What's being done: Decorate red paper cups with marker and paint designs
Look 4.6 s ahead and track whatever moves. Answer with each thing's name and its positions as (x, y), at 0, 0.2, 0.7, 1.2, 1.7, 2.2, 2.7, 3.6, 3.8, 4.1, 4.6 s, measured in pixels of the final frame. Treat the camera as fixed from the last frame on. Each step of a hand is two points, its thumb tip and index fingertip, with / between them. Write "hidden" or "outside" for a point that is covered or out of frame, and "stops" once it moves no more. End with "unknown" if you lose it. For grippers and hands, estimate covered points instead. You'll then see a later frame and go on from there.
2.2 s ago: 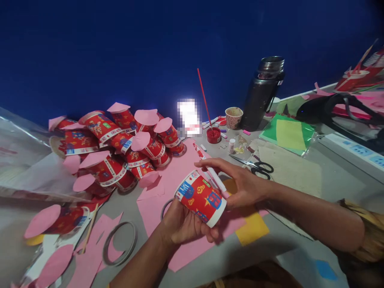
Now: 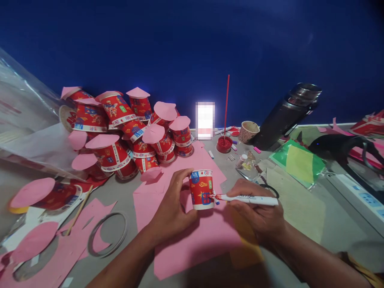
red patterned paper cup: (202, 190) (202, 190) (202, 191) (202, 192) (203, 192) (203, 191) (202, 191) (201, 200) stops
white marker with red tip: (246, 199) (247, 198) (250, 198) (245, 202) (245, 204) (252, 199) (248, 200) (243, 212) (242, 209) (244, 213) (239, 215)
left hand: (196, 206)/(195, 171) (196, 206)/(195, 171) (196, 206)/(196, 172) (196, 208)/(198, 173) (197, 207)/(198, 174) (196, 208)/(199, 173) (196, 207)/(198, 173) (199, 210)/(207, 177) (198, 211)/(208, 177) (198, 211)/(209, 179) (198, 214)/(209, 181)
right hand: (229, 199)/(227, 200) (229, 198)/(227, 199) (232, 197)/(229, 199) (228, 201)/(224, 201) (227, 205)/(225, 206) (232, 199)/(230, 203) (230, 200)/(228, 205) (223, 210)/(220, 214) (223, 209)/(222, 213) (223, 213)/(221, 216) (219, 214)/(218, 218)

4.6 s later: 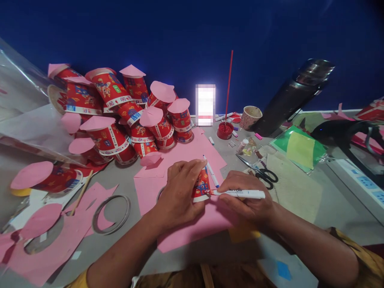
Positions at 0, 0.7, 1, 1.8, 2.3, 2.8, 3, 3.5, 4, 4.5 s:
red patterned paper cup: (200, 183) (201, 183) (202, 184) (202, 181) (207, 177) (207, 181) (210, 176) (210, 172) (208, 174) (200, 169)
white marker with red tip: (238, 194) (240, 188) (241, 191) (234, 170) (226, 167) (223, 166) (229, 165) (230, 161) (227, 164) (236, 164)
left hand: (198, 195)/(209, 163) (198, 194)/(208, 162) (198, 196)/(210, 163) (200, 192)/(205, 157) (204, 197)/(193, 152) (201, 200)/(201, 156) (207, 200)/(196, 153) (217, 196)/(200, 157) (206, 195)/(193, 152) (198, 188)/(189, 151)
right hand: (219, 194)/(217, 197) (224, 188)/(221, 194) (223, 189)/(221, 194) (217, 193)/(218, 165) (212, 198)/(216, 159) (212, 209)/(213, 158) (215, 201)/(218, 157) (223, 190)/(222, 152) (216, 197)/(218, 155) (224, 175)/(224, 156)

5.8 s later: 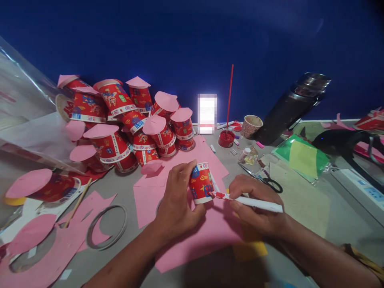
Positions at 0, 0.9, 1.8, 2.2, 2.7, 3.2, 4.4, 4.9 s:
red patterned paper cup: (202, 183) (203, 185) (203, 183) (202, 184) (202, 190) (202, 193) (203, 194) (203, 190)
white marker with red tip: (248, 202) (255, 197) (254, 199) (253, 199) (248, 209) (241, 208) (242, 206) (250, 191)
left hand: (201, 196)/(198, 162) (200, 199)/(201, 164) (197, 198)/(200, 163) (199, 197)/(199, 163) (200, 201)/(207, 167) (200, 203)/(208, 169) (201, 202)/(207, 168) (204, 198)/(205, 166)
right hand: (231, 200)/(232, 204) (238, 195)/(239, 199) (235, 198)/(238, 203) (234, 199)/(237, 205) (229, 207)/(230, 212) (224, 206)/(225, 212) (225, 203)/(226, 209) (234, 190)/(233, 191)

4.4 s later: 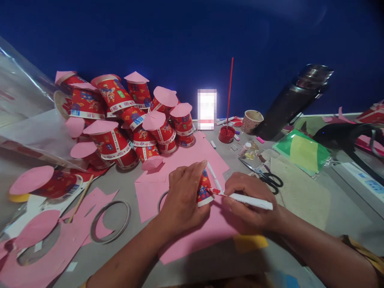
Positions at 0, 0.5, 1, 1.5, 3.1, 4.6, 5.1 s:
red patterned paper cup: (204, 188) (204, 184) (204, 181) (212, 175) (195, 160) hidden hidden
white marker with red tip: (243, 198) (251, 184) (230, 169) (236, 165) (248, 158) (245, 135) (241, 139)
left hand: (202, 196)/(208, 162) (205, 192)/(206, 161) (203, 192)/(200, 157) (211, 198)/(192, 156) (199, 170)/(180, 145) unknown
right hand: (226, 196)/(227, 202) (235, 183)/(234, 184) (215, 209)/(217, 164) (217, 199)/(223, 156) (250, 152)/(235, 161) (243, 138)/(244, 138) (241, 144)/(240, 141)

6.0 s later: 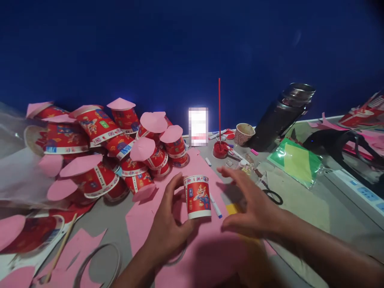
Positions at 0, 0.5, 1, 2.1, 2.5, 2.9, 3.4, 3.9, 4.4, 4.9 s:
red patterned paper cup: (197, 198) (191, 200) (190, 195) (199, 172) (205, 183) (205, 183) (205, 183) (192, 184) (218, 170) (224, 167)
white marker with blue end: (215, 206) (213, 203) (216, 180) (224, 174) (225, 183) (230, 178) (230, 178) (241, 176) (256, 170) (254, 172)
left hand: (199, 215)/(182, 176) (184, 203)/(177, 174) (176, 186)/(181, 186) (191, 163)/(190, 164) (176, 260)/(162, 218) (178, 258)/(160, 223) (181, 224)/(168, 193) (195, 183)/(182, 171) (225, 172)/(217, 162) (206, 192)/(199, 168)
right hand: (222, 223)/(222, 170) (214, 215)/(213, 198) (219, 197)/(218, 192) (230, 188)/(223, 178) (229, 194)/(225, 190) (229, 194)/(228, 189) (221, 191)/(220, 179) (230, 184)/(229, 180) (239, 176)/(235, 175) (237, 178)/(235, 182)

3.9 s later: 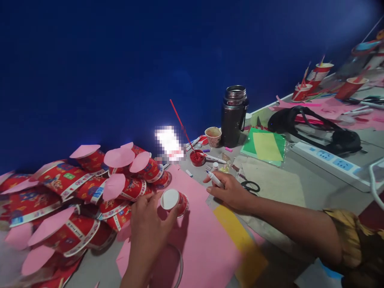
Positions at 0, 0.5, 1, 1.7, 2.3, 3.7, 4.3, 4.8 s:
red patterned paper cup: (173, 202) (196, 180) (202, 174) stops
white marker with blue end: (214, 179) (223, 170) (223, 172) (213, 195) (223, 194) (251, 193) stops
yellow paper sheet: (241, 242) (241, 242) (241, 242) (241, 242) (241, 242) (231, 244) (217, 251) (214, 226)
large pink paper sheet: (198, 244) (198, 244) (198, 244) (198, 244) (198, 244) (179, 230) (182, 237) (181, 239)
left hand: (176, 200)/(164, 192) (201, 179)/(194, 172) (185, 206)/(176, 185) outside/(137, 278) outside/(164, 286) (180, 282)/(188, 273) (185, 285)/(194, 275) (191, 287)/outside
right hand: (205, 191)/(205, 186) (209, 181)/(209, 180) (209, 183)/(211, 186) (207, 204)/(217, 215) (222, 200)/(227, 205) (232, 228)/(229, 230) (218, 227)/(218, 225) (217, 234)/(215, 232)

